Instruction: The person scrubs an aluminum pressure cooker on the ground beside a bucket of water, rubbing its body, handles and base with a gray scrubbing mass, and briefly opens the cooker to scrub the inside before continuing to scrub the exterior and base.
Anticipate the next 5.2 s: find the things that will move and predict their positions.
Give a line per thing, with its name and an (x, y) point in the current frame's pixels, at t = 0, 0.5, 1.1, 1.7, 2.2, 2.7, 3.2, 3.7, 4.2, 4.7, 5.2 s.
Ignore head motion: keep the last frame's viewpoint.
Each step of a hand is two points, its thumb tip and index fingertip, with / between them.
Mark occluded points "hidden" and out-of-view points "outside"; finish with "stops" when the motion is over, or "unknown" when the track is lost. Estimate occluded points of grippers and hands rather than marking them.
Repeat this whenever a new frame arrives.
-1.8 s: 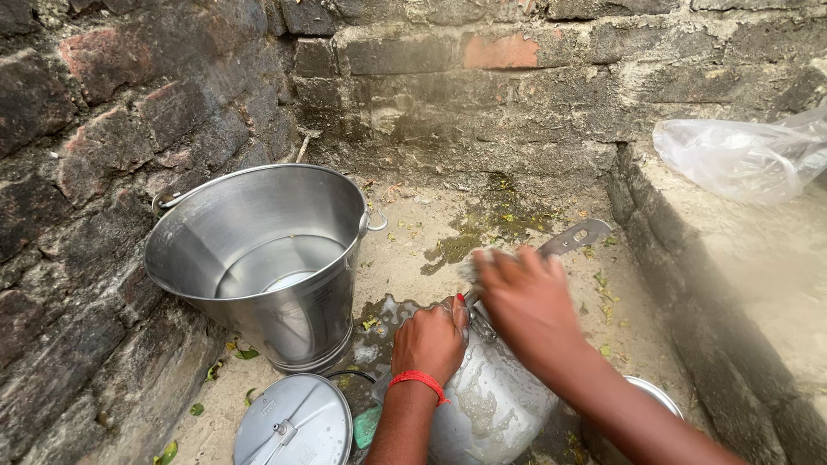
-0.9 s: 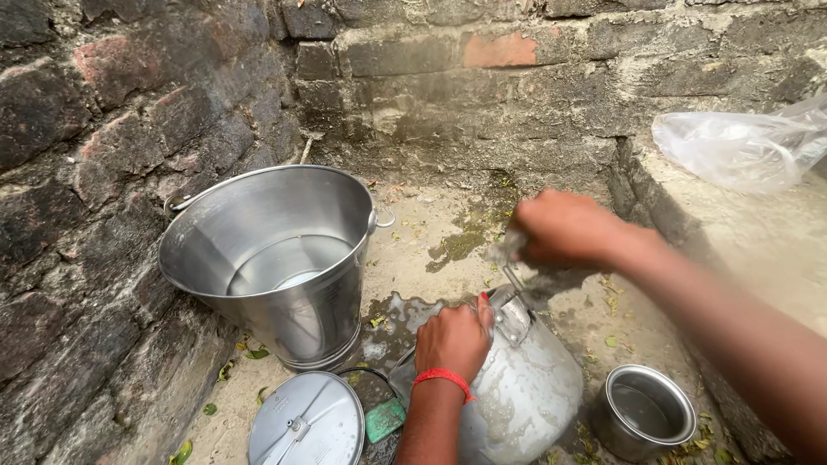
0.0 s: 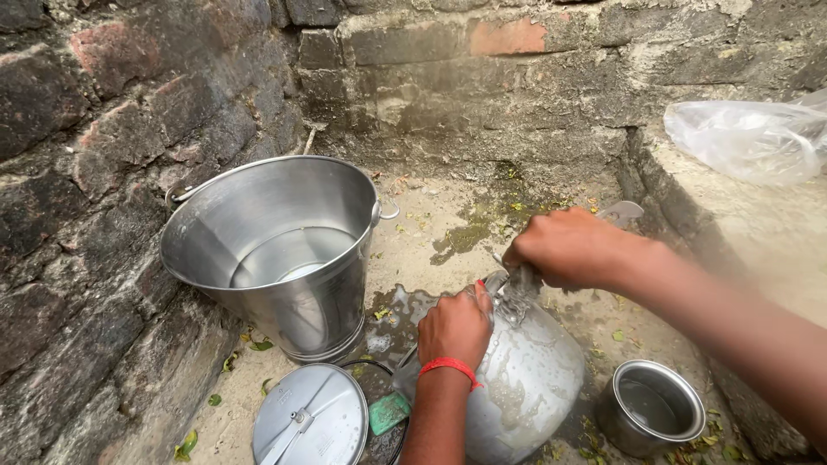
aluminum pressure cooker: (508, 377) (501, 379) (496, 381) (501, 400) (511, 402) (490, 382) (486, 383) (474, 384) (473, 382) (468, 380) (464, 381)
gray scrubbing mass: (522, 278) (543, 256) (544, 317) (549, 338) (552, 332) (538, 330) (530, 320) (513, 328) (507, 308) (500, 302) (490, 299)
left hand: (483, 288)/(474, 315) (472, 286)/(467, 314) (479, 302)/(464, 314) (535, 363)/(474, 291) (516, 363)/(472, 332) (511, 298)/(472, 305) (502, 306)/(462, 319) (482, 307)/(446, 321) (476, 310)/(443, 331) (475, 300)/(441, 327) (468, 299)/(432, 330)
right hand: (542, 260)/(532, 263) (564, 245)/(547, 231) (540, 322)/(539, 308) (540, 345)/(549, 329) (553, 359)/(553, 314) (522, 335)/(524, 320) (514, 323)/(511, 299) (508, 340)/(503, 316) (491, 309)/(491, 299) (483, 301)/(478, 290) (479, 298)/(472, 285)

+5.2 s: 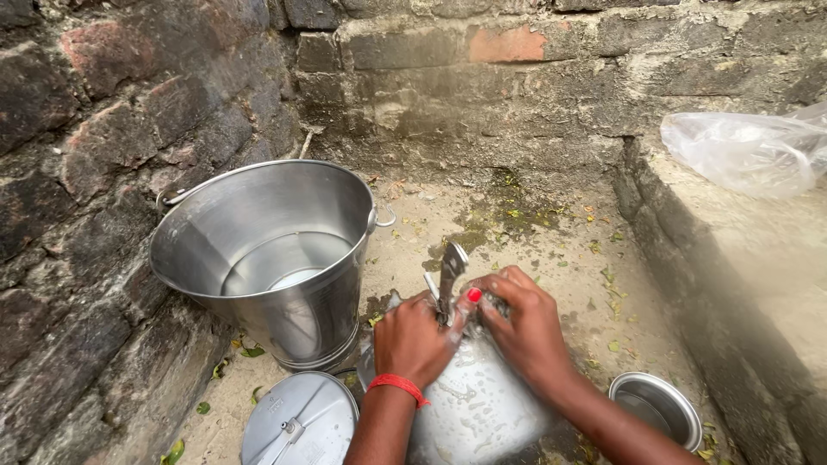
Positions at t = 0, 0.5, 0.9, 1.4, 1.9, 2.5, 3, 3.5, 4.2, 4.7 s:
aluminum pressure cooker: (465, 390) (468, 389) (462, 388) (459, 383) (458, 384) (455, 384) (448, 384) (446, 386) (464, 382) (464, 381)
gray scrubbing mass: (492, 307) (500, 296) (500, 319) (520, 339) (496, 312) (468, 311) (466, 322) (459, 316) (500, 285) (498, 298)
left hand: (470, 307)/(433, 337) (476, 307)/(438, 325) (473, 304)/(437, 329) (456, 300)/(430, 317) (449, 300)/(428, 310) (442, 305)/(429, 304) (437, 302)/(425, 304) (434, 312)/(420, 302) (450, 301)/(426, 323) (445, 304)/(419, 318)
right hand: (481, 306)/(474, 292) (491, 301)/(479, 279) (491, 318)/(492, 307) (502, 340)/(506, 322) (486, 312)/(485, 308) (460, 314)/(459, 304) (458, 329)/(468, 309) (457, 311)/(456, 303) (478, 285)/(473, 276) (480, 297)/(471, 279)

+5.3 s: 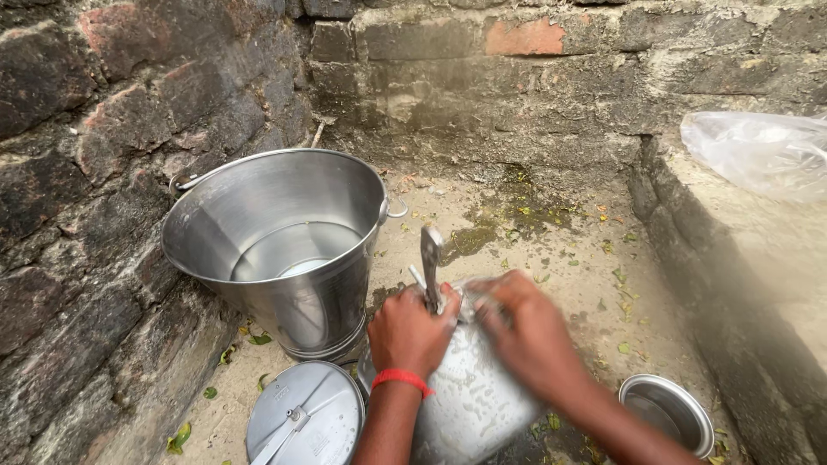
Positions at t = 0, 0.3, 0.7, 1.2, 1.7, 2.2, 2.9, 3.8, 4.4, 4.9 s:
aluminum pressure cooker: (465, 377) (476, 361) (482, 364) (464, 379) (467, 386) (472, 385) (467, 393) (481, 391) (460, 387) (450, 387)
gray scrubbing mass: (485, 307) (503, 272) (532, 285) (523, 304) (499, 284) (507, 283) (525, 338) (521, 313) (517, 315) (511, 314)
left hand: (452, 286)/(430, 307) (480, 269)/(452, 283) (494, 277)/(460, 294) (436, 293)/(425, 313) (447, 306)/(435, 317) (455, 309)/(443, 323) (430, 337)/(419, 324) (434, 369)/(418, 349) (401, 340)/(417, 345) (435, 308)/(425, 316)
right hand: (483, 307)/(474, 289) (495, 275)/(497, 268) (524, 288)/(524, 288) (514, 307)/(505, 297) (491, 274)/(485, 273) (503, 282)/(495, 280) (516, 316)/(502, 319) (517, 316)/(520, 302) (519, 324)/(525, 313) (492, 357)/(508, 333)

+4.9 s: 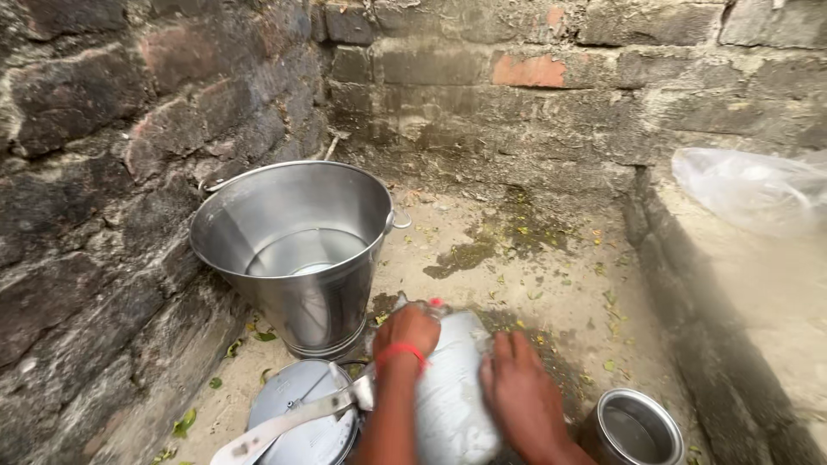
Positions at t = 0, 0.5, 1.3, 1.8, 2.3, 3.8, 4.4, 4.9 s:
aluminum pressure cooker: (446, 390) (461, 390) (456, 392) (487, 422) (489, 422) (520, 429) (519, 428) (502, 418)
gray scrubbing mass: (505, 323) (499, 320) (480, 320) (520, 346) (512, 341) (522, 348) (524, 373) (506, 377)
left hand: (434, 315)/(425, 323) (431, 316)/(420, 322) (403, 293)/(407, 322) (439, 324)/(437, 357) (432, 333)/(434, 368) (474, 323)/(479, 363) (486, 326)/(485, 369) (461, 330)/(465, 363)
right hand: (486, 362)/(501, 341) (494, 324)/(499, 314) (481, 323)/(481, 309) (516, 347)/(514, 335) (513, 343)/(510, 333) (515, 342)/(508, 329) (522, 376)/(525, 357) (505, 384)/(505, 369)

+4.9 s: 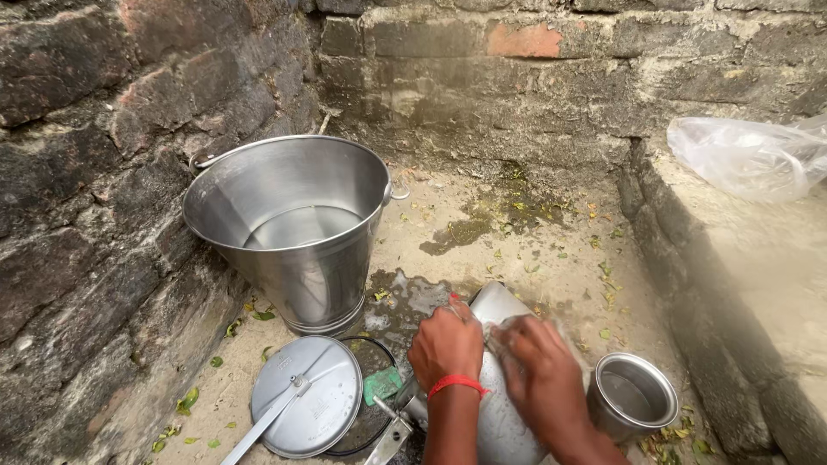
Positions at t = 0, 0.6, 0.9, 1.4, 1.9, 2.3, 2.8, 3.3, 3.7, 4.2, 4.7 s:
aluminum pressure cooker: (499, 381) (499, 385) (509, 387) (502, 385) (491, 378) (489, 376) (475, 377) (465, 374) stops
gray scrubbing mass: (504, 341) (508, 309) (526, 289) (516, 286) (492, 368) (536, 306) (533, 290) (464, 353) (484, 300) (510, 318) (521, 328)
left hand: (459, 298)/(462, 330) (459, 301)/(459, 333) (467, 304)/(466, 339) (476, 303)/(461, 344) (458, 289)/(442, 326) (455, 294)/(437, 328) (423, 297)/(411, 335) (418, 301)/(409, 335) (420, 298)/(410, 337) (423, 294)/(414, 333) (416, 298)/(412, 335)
right hand: (502, 348)/(502, 333) (504, 316)/(513, 310) (525, 289)/(525, 288) (513, 282)/(515, 276) (486, 398)/(479, 370) (529, 301)/(528, 304) (539, 234)/(524, 236) (442, 381)/(449, 354) (481, 304)/(483, 294) (502, 318)/(502, 306) (512, 332)/(510, 317)

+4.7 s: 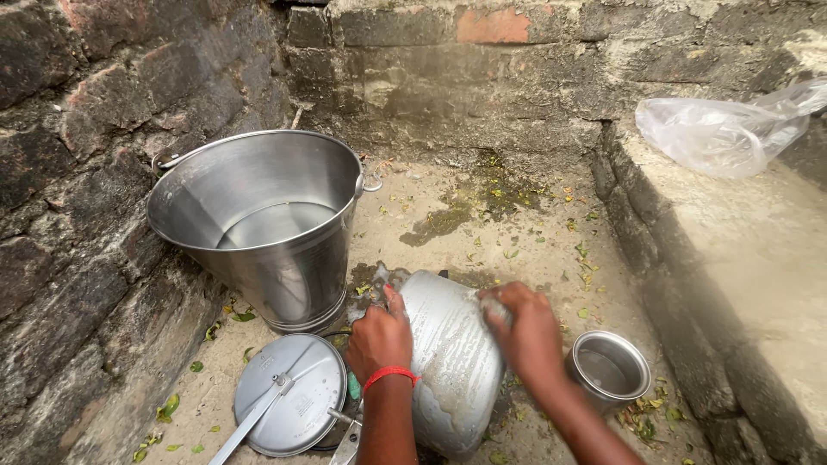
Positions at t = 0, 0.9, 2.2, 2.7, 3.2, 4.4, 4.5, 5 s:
gray scrubbing mass: (494, 310) (474, 342) (506, 303) (466, 293) (453, 301) (499, 309) (496, 294) (468, 362)
right hand: (485, 314)/(483, 300) (470, 355)/(482, 332) (506, 291)/(501, 286) (462, 288)/(456, 276) (447, 302)/(450, 287) (487, 310)/(484, 303) (491, 298)/(485, 292) (454, 388)/(455, 350)

